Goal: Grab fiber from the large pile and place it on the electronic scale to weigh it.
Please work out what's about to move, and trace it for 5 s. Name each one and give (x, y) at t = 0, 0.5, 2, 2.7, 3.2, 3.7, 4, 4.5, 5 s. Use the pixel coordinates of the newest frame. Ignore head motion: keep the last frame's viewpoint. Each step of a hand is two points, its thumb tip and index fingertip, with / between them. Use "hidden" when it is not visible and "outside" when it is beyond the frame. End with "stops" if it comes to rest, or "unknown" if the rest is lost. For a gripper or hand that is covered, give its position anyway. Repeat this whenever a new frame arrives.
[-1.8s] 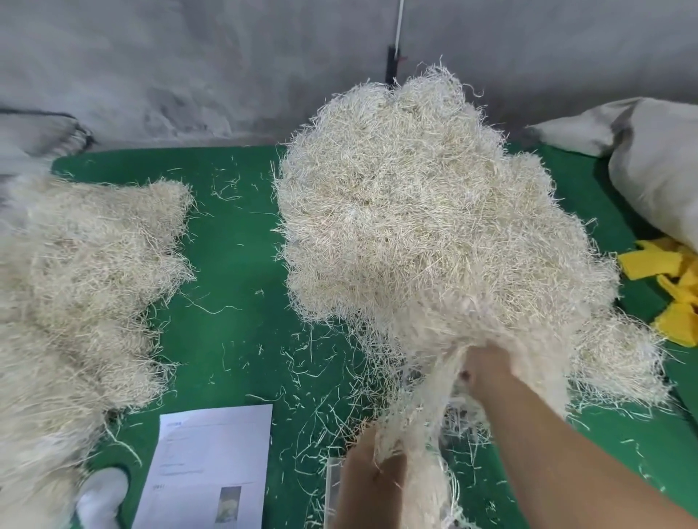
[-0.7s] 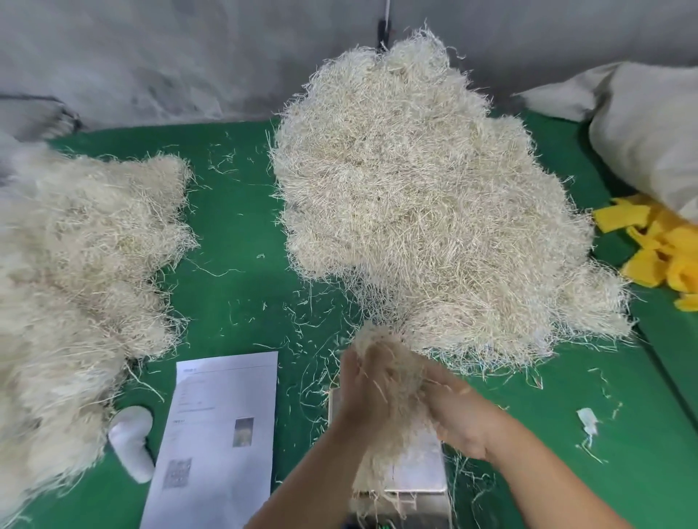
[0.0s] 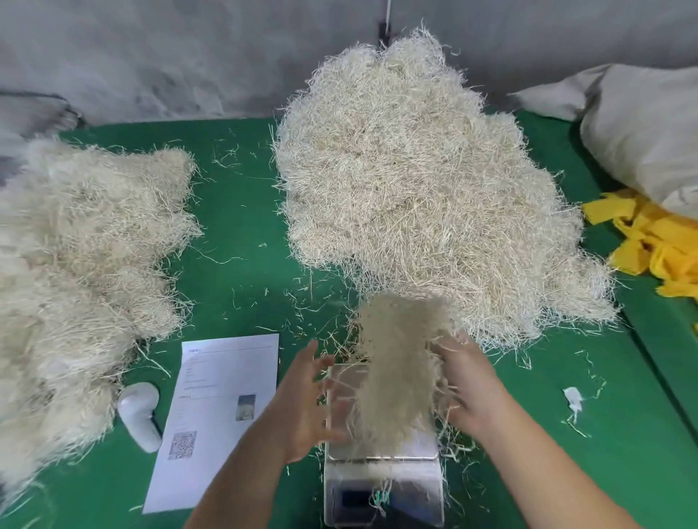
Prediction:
bundle of pale fiber: (398, 371) (361, 363) (395, 417) (376, 412) (335, 347) (374, 351) (363, 357) (350, 310) (371, 297)
left hand: (320, 344)/(343, 361) (368, 336)/(377, 352) (378, 422)/(367, 374) (358, 391)/(350, 371) (308, 305)/(339, 323) (364, 338)/(359, 327) (326, 290)/(334, 296) (330, 244)/(323, 242) (332, 259)/(335, 250)
right hand: (419, 329)/(409, 321) (384, 391)/(409, 327) (404, 422)/(419, 358) (379, 405)/(400, 358) (322, 392)/(366, 320) (383, 355)/(376, 352) (372, 299)/(404, 279) (377, 257)/(380, 261) (361, 265)/(368, 243)

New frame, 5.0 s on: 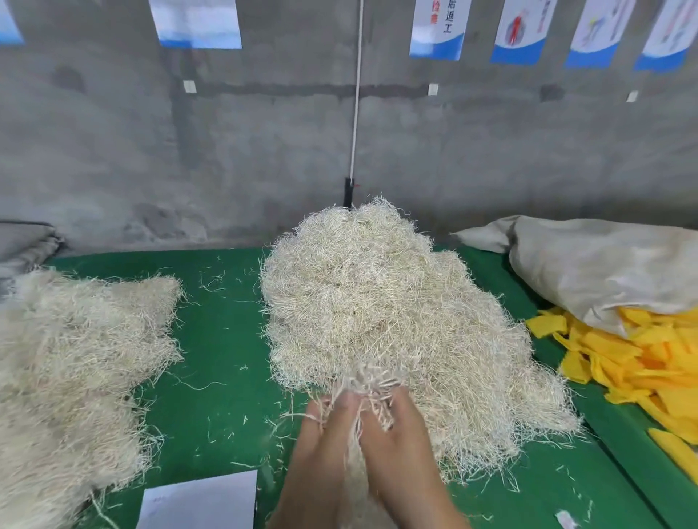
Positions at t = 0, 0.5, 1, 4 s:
bundle of pale fiber: (365, 420) (363, 452) (350, 419) (383, 420)
left hand: (337, 389)/(329, 377) (350, 379)/(353, 393) (351, 393)/(380, 395) (416, 423)/(399, 359)
right hand: (355, 391)/(358, 370) (357, 381)/(362, 373) (341, 388)/(366, 358) (383, 368)/(365, 380)

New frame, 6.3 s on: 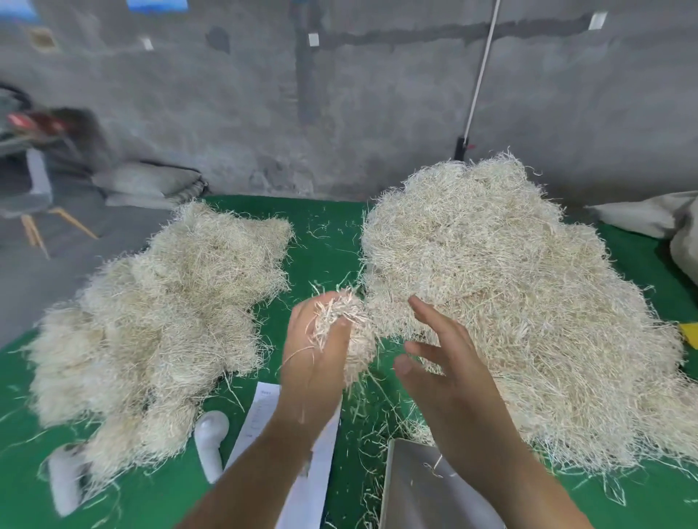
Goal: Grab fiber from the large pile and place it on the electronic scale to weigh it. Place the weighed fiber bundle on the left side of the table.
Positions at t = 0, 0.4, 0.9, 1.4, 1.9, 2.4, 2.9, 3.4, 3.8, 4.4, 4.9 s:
bundle of pale fiber: hidden hidden hidden (489, 432) (463, 376) (454, 374) (437, 363) (431, 321) (432, 317) (445, 336) (447, 344)

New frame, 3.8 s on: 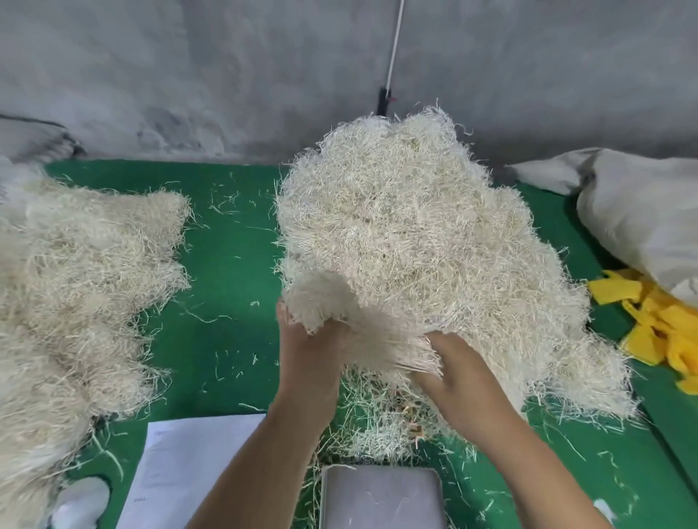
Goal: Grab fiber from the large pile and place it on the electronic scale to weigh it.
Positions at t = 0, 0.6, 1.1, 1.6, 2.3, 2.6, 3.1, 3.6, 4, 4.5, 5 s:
bundle of pale fiber: (360, 329) (378, 352) (381, 356) (354, 363) (348, 369) (350, 366) (343, 367) (366, 384) (370, 381) (363, 398) (379, 417)
left hand: (345, 331)/(320, 292) (368, 362)/(351, 342) (342, 357)/(344, 340) (361, 366)/(361, 356) (313, 366)/(311, 355) (315, 364)/(313, 350) (340, 357)/(338, 346) (361, 358)/(354, 361) (316, 376)/(323, 372) (320, 391)/(328, 405) (346, 445)/(361, 433)
right hand: (406, 373)/(414, 339) (420, 369)/(413, 323) (449, 378)/(434, 342) (390, 360)/(400, 319) (450, 356)/(443, 347) (452, 350)/(451, 334) (393, 379)/(410, 319) (437, 365)/(431, 328) (441, 354)/(433, 324) (422, 374)/(420, 369) (431, 375)/(428, 376)

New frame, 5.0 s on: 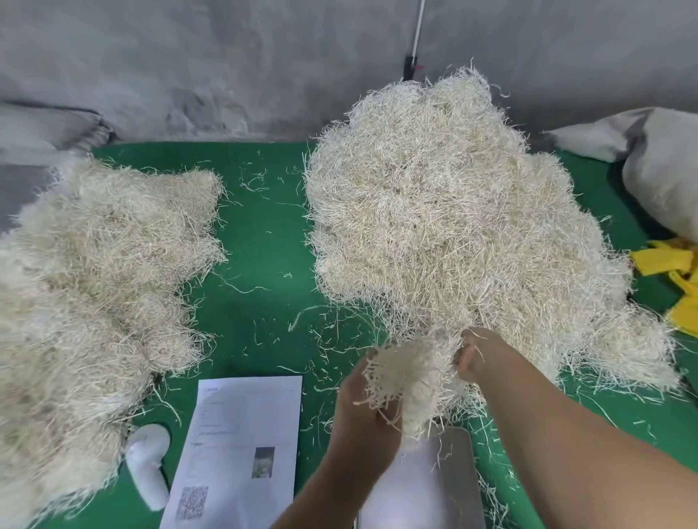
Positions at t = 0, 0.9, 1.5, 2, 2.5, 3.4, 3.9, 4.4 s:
bundle of pale fiber: (412, 376) (376, 321) (399, 334) (419, 361) (409, 354) (421, 349) (439, 373) (381, 331)
left hand: (383, 398)/(399, 385) (353, 259)/(389, 317) (348, 341)/(353, 306) (400, 393)/(385, 406) (379, 370)/(372, 378) (425, 356)/(414, 388) (432, 384)/(420, 413) (324, 310)/(324, 327)
right hand: (462, 341)/(460, 342) (407, 368)/(399, 342) (429, 355)/(432, 317) (475, 345)/(454, 316) (454, 389)/(445, 320) (446, 332)/(431, 318) (478, 335)/(466, 316) (520, 346)/(499, 322)

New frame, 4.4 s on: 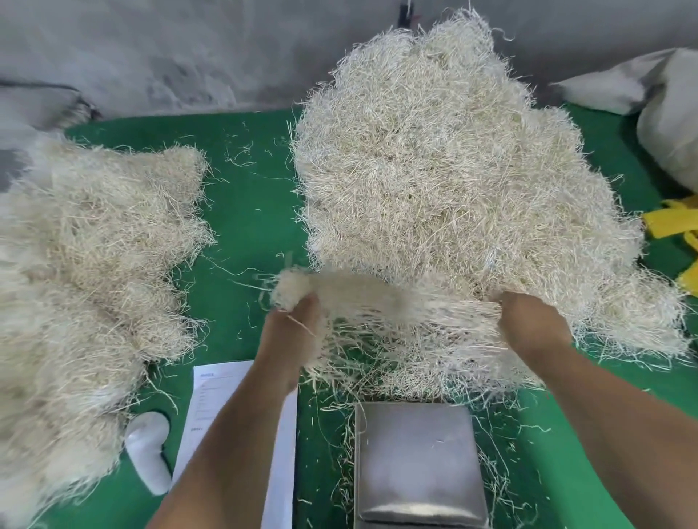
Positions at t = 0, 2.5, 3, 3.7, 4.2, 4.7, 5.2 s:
bundle of pale fiber: (376, 311) (438, 393) (424, 437) (412, 449) (418, 491) (427, 506) (413, 472)
left hand: (313, 292)/(313, 310) (398, 376)/(397, 371) (391, 409)/(394, 403) (338, 424)/(315, 411) (417, 509)/(406, 438) (399, 491)/(394, 434) (423, 450)/(397, 417)
right hand: (522, 320)/(501, 295) (457, 408)/(445, 400) (448, 429)/(470, 382) (475, 476)/(491, 423) (447, 501)/(452, 444) (471, 496)/(469, 448) (410, 488)/(430, 418)

